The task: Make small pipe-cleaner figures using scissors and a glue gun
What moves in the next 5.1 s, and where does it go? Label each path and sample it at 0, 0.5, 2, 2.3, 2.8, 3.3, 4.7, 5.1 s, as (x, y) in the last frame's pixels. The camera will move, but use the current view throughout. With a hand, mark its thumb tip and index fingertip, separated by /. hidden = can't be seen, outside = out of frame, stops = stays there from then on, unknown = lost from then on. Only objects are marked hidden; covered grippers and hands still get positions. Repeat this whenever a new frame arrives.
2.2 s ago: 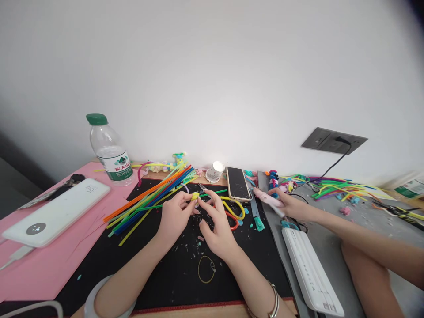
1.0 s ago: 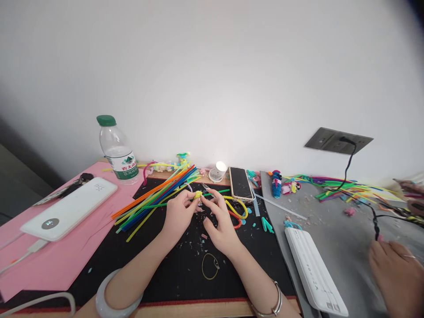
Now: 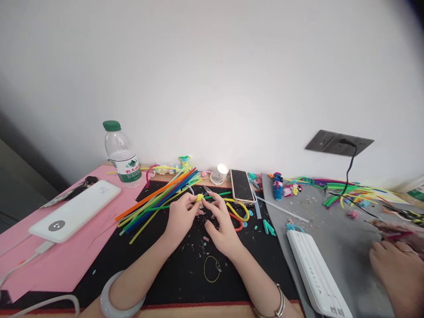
small yellow and white pipe-cleaner figure: (199, 199) (200, 199) (203, 202) (203, 202) (203, 201) (204, 201) (204, 198) (211, 202)
left hand: (203, 200)/(199, 203) (203, 201)/(199, 204) (206, 204)/(203, 206) (206, 204)/(202, 201) (207, 201)/(198, 202) (207, 201)/(197, 202) (204, 197)/(198, 195) (212, 204)/(207, 194)
right hand: (211, 222)/(201, 201) (210, 222)/(201, 200) (214, 216)/(206, 202) (215, 216)/(207, 202) (219, 214)/(212, 197) (216, 215)/(207, 201) (215, 211)/(216, 199) (217, 209)/(218, 201)

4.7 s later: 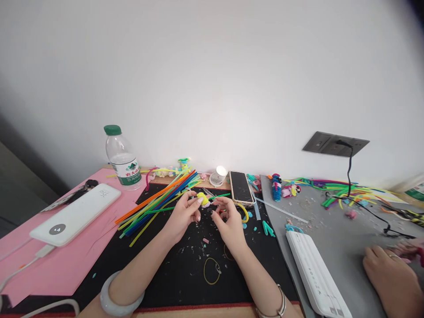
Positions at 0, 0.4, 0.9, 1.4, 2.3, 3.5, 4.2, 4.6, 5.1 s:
small yellow and white pipe-cleaner figure: (203, 200) (211, 204) (212, 212) (207, 211) (192, 197) (188, 194) (188, 193) (190, 196) (194, 195)
green pipe cleaner: (197, 201) (197, 201) (197, 201) (197, 201) (197, 201) (200, 182) (213, 171) (207, 192) (213, 191)
left hand: (203, 198)/(198, 197) (211, 205)/(206, 196) (209, 205)/(209, 207) (210, 209)/(206, 201) (196, 194)/(192, 191) (191, 190)/(188, 188) (190, 189)/(189, 187) (193, 191)/(191, 188) (196, 194)/(194, 187)
right hand: (215, 212)/(216, 201) (216, 211)/(217, 202) (218, 211)/(214, 204) (219, 214)/(210, 204) (233, 200)/(235, 205) (218, 192)/(208, 185) (227, 188)/(219, 194) (215, 193)/(209, 196) (222, 188)/(221, 195)

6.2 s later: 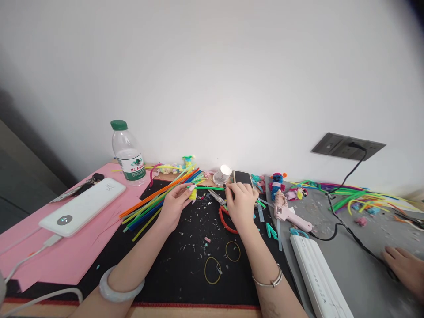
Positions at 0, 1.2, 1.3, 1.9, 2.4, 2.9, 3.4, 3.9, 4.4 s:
small yellow and white pipe-cleaner figure: (193, 193) (203, 199) (203, 199) (204, 200) (180, 184) (196, 190) (202, 196) (196, 190) (195, 193)
green pipe cleaner: (226, 190) (233, 206) (233, 207) (233, 207) (229, 206) (293, 176) (233, 201) (228, 202) (212, 207)
left hand: (194, 188)/(193, 185) (203, 197)/(204, 191) (203, 197)/(204, 190) (204, 197)/(207, 192) (185, 184)/(179, 179) (200, 191)/(195, 184) (204, 196)/(202, 188) (197, 189)/(196, 184) (198, 192)/(197, 190)
right hand: (227, 188)/(225, 190) (213, 194)/(209, 200) (214, 194)/(209, 200) (213, 195)/(210, 200) (206, 204)/(200, 205) (284, 203)/(288, 193) (232, 201)/(225, 197) (226, 201)/(218, 197) (263, 191)/(263, 181)

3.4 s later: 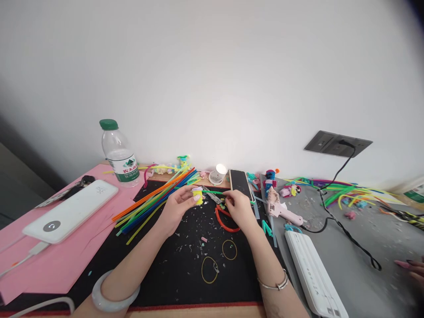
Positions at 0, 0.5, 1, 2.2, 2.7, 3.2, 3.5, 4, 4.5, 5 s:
green pipe cleaner: (229, 200) (224, 201) (208, 207) stops
pink glue gun: (279, 208) (279, 208) (279, 208) (280, 188) (235, 198) (225, 201) (226, 200) (225, 201) (228, 200) (224, 200)
left hand: (199, 196)/(198, 188) (192, 189)/(192, 184) (194, 192)/(193, 190) (197, 194)/(194, 188) (203, 200)/(198, 192) stops
right hand: (228, 200)/(222, 196) (222, 200)/(214, 196) (259, 189)/(259, 180) (276, 197)/(279, 191) (231, 207)/(228, 200) (223, 208)/(222, 210) (224, 209)/(225, 213) (223, 207)/(219, 205) (225, 207)/(222, 205) (222, 208)/(219, 208)

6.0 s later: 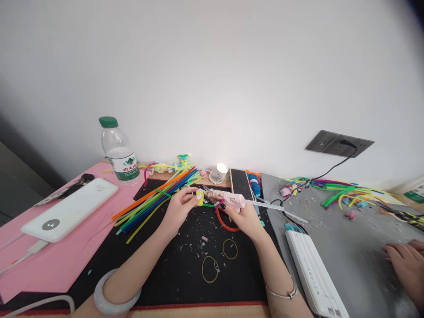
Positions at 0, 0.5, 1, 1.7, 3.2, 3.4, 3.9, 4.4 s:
small yellow and white pipe-cleaner figure: (199, 197) (199, 196) (199, 196) (184, 185) (185, 187) (192, 191) (198, 196) (200, 199)
green pipe cleaner: (209, 206) (209, 206) (209, 206) (209, 206) (224, 207) (224, 206) (230, 209) (229, 213)
pink glue gun: (229, 200) (230, 200) (242, 192) (277, 208) (272, 204) stops
left hand: (202, 195)/(199, 191) (200, 194)/(199, 188) (200, 194)/(199, 187) (185, 185)/(179, 180) (187, 186)/(179, 182) (195, 191)/(189, 186) (202, 197)/(197, 190) (205, 199)/(199, 192)
right hand: (225, 207)/(225, 210) (225, 206)/(223, 206) (242, 199)/(243, 195) (251, 197)/(253, 188) (221, 197)/(214, 198) (219, 196)/(214, 199) (218, 197)/(213, 200) (218, 200)/(213, 209)

